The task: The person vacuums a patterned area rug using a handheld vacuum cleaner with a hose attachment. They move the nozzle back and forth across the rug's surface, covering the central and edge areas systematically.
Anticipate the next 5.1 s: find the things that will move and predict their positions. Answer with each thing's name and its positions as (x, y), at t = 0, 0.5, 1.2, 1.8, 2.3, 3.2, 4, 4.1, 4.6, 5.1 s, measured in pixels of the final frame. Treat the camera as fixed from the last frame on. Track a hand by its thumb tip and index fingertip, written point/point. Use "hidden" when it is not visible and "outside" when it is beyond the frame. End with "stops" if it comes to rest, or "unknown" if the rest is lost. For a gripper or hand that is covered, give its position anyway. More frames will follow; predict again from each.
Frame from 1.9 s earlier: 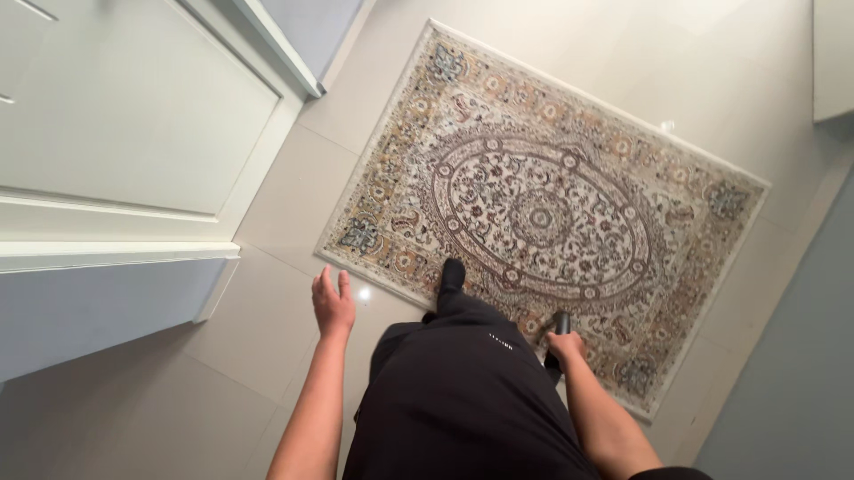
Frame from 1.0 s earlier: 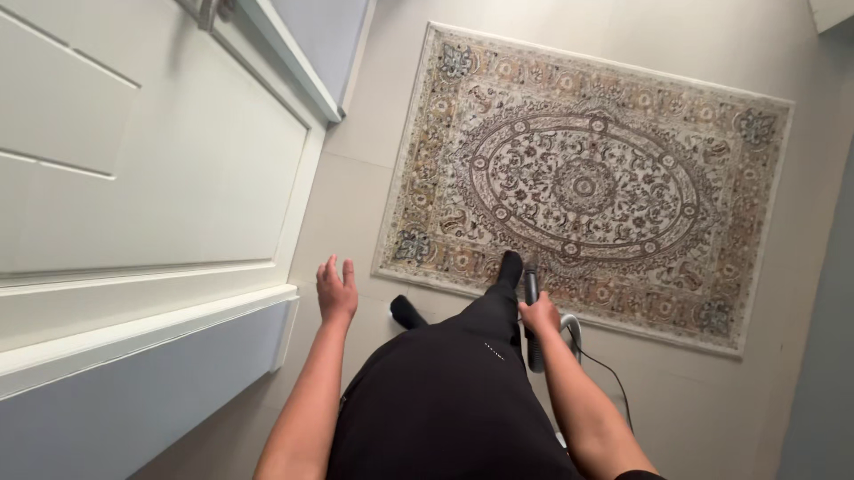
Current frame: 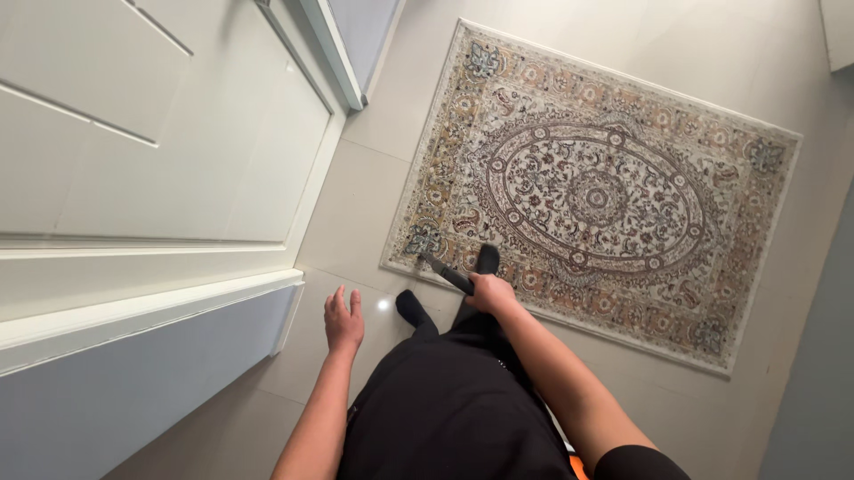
black vacuum wand with crevice nozzle and hose: (450, 275) (483, 237) (482, 193) (477, 145) (453, 190) (535, 95) (581, 70) (585, 64) (524, 111) (567, 80)
left hand: (357, 293)/(341, 286) (399, 255)/(380, 251) (408, 253)/(388, 251) (370, 195)/(352, 194) (369, 207)/(351, 210) (443, 145)/(413, 143) (454, 114)/(427, 107) (453, 112)/(426, 105) (450, 88)/(424, 79) (430, 97)/(406, 89)
right hand: (468, 300)/(473, 282) (518, 264)/(520, 248) (513, 228)/(516, 214) (493, 179)/(502, 166) (492, 209)/(494, 194) (562, 148)/(565, 131) (577, 132)/(592, 124) (578, 130)/(593, 122) (563, 144)/(567, 139) (561, 140)/(579, 133)

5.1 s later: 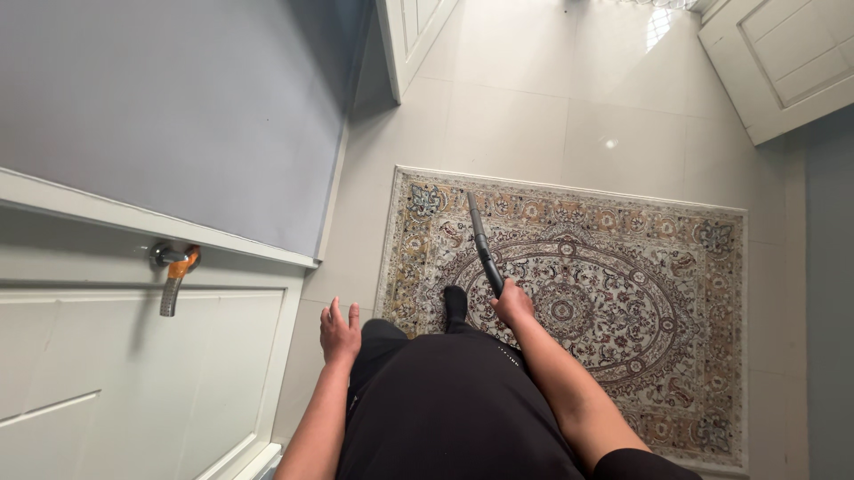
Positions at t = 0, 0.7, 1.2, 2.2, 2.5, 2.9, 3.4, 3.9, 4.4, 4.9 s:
black vacuum wand with crevice nozzle and hose: (482, 245) (436, 328) (442, 368) (575, 418) (592, 431) (584, 360) (665, 381) (676, 290) (708, 371) (728, 303)
left hand: (355, 305)/(334, 296) (337, 371)/(317, 362) (362, 386)/(344, 372) (485, 412)/(452, 385) (504, 428)/(469, 399) (530, 405)/(498, 374) (602, 325)/(579, 292) (655, 296)/(639, 261) (658, 291)/(643, 257) (693, 297)/(679, 262)
right hand: (491, 302)/(507, 290) (465, 366)/(474, 350) (469, 408)/(476, 390) (585, 452)/(595, 442) (599, 463)/(609, 457) (601, 428)/(614, 415) (662, 403)/(671, 404) (683, 353)/(696, 350) (700, 389)/(705, 392) (728, 353)/(736, 353)

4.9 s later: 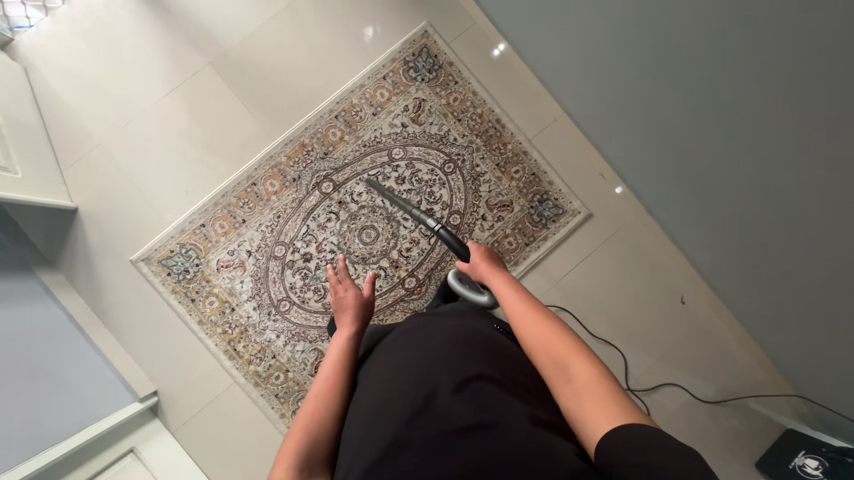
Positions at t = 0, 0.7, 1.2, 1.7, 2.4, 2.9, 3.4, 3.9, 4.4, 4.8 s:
black vacuum wand with crevice nozzle and hose: (426, 221) (507, 247) (446, 187) (535, 254) (509, 169) (590, 209) (504, 152) (541, 195) (502, 116) (564, 174)
left hand: (373, 274)/(339, 255) (393, 224)/(366, 194) (410, 185)/(396, 149) (435, 180)/(423, 145) (466, 154)/(451, 122) (524, 132)/(508, 92) (497, 116)/(490, 75) (487, 98)/(479, 59) (488, 94)/(479, 57) (493, 91)/(484, 52)
right hand: (458, 264)/(469, 252) (499, 268)/(511, 268) (464, 250)/(478, 238) (508, 280)/(522, 286) (523, 227)/(534, 220) (567, 234)/(577, 238) (515, 209)/(522, 207) (517, 229)/(527, 231) (505, 180)/(516, 176) (539, 210)/(551, 217)

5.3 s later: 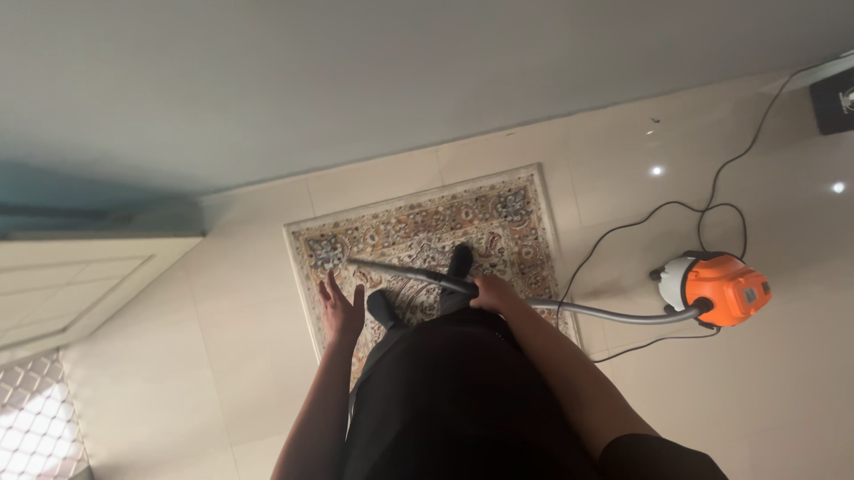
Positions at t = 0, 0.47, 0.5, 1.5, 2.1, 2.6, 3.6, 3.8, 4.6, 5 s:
black vacuum wand with crevice nozzle and hose: (418, 273) (492, 244) (496, 238) (484, 201) (380, 354) (388, 286) (453, 386) (459, 399) outside outside
left hand: (362, 286)/(327, 269) (366, 291)/(332, 272) (366, 291)/(332, 272) (366, 321)/(327, 319) (365, 413)/(336, 429) (412, 433)/(391, 456) outside outside outside outside
right hand: (472, 305)/(477, 288) (502, 287)/(512, 279) (505, 286)/(515, 278) (501, 245)/(512, 235) (434, 328)/(419, 313) (442, 290)/(437, 271) (498, 369)/(483, 350) (509, 390)/(494, 370) outside outside/(595, 477)

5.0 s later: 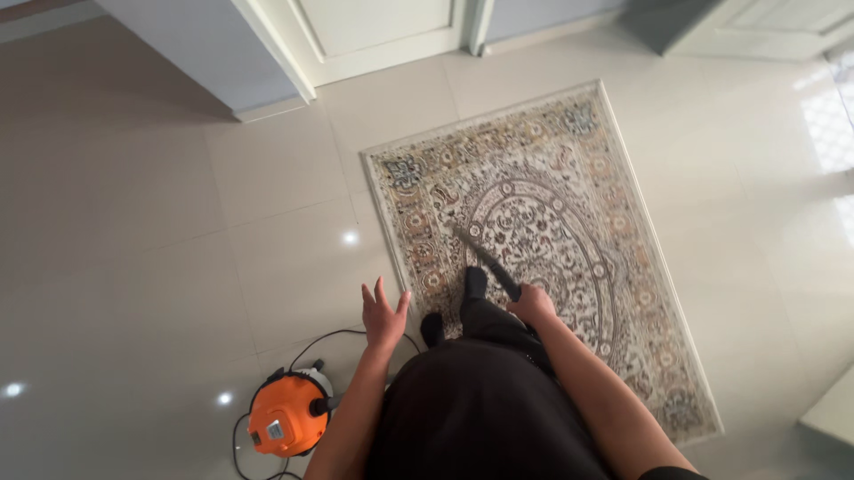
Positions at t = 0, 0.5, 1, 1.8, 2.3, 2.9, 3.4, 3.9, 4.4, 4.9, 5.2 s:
black vacuum wand with crevice nozzle and hose: (488, 260) (477, 256) (530, 241) (547, 231) (456, 278) (571, 266) (486, 264) (544, 251) (452, 255) (540, 214) (472, 239)
left hand: (408, 294)/(378, 277) (416, 274)/(388, 262) (426, 261)/(398, 254) (429, 270)/(401, 263) (412, 291)/(385, 286) (439, 302)/(411, 287) (432, 307)/(403, 292) (427, 300)/(398, 286) (408, 273)/(380, 258) (403, 247)/(374, 231) (401, 254)/(372, 238)
right hand: (507, 303)/(518, 293) (522, 295)/(530, 289) (526, 271)/(545, 267) (545, 267)/(564, 256) (509, 304)/(510, 293) (559, 302)/(579, 296) (516, 304)/(522, 296) (544, 295)/(556, 289) (498, 293)/(503, 284) (530, 264)/(548, 256) (510, 276)/(517, 263)

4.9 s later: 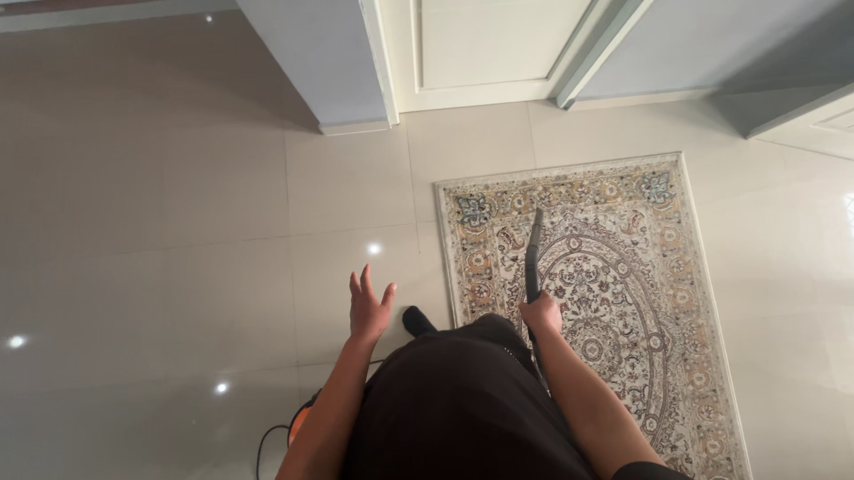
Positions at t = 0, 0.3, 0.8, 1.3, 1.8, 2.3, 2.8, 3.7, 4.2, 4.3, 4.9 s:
black vacuum wand with crevice nozzle and hose: (532, 255) (462, 274) (495, 279) (429, 269) (403, 238) (380, 230) (381, 222) (375, 190) (386, 192) (398, 192) (451, 226)
left hand: (393, 286)/(364, 266) (392, 294)/(362, 273) (363, 309)/(331, 290) (329, 313)/(298, 294) (322, 275)/(295, 251) (308, 239)/(281, 211) (300, 217)/(273, 191) (287, 193)/(259, 164) (295, 194)/(267, 164) (299, 191)/(270, 162) (333, 190)/(308, 159)
right hand: (519, 306)/(537, 297) (498, 316)/(505, 301) (494, 317)/(510, 310) (446, 307)/(458, 297) (415, 277)/(434, 273) (395, 267)/(415, 263) (392, 252)/(409, 248) (385, 225)/(404, 222) (397, 224)/(417, 221) (407, 227)/(425, 226) (456, 261)/(472, 267)

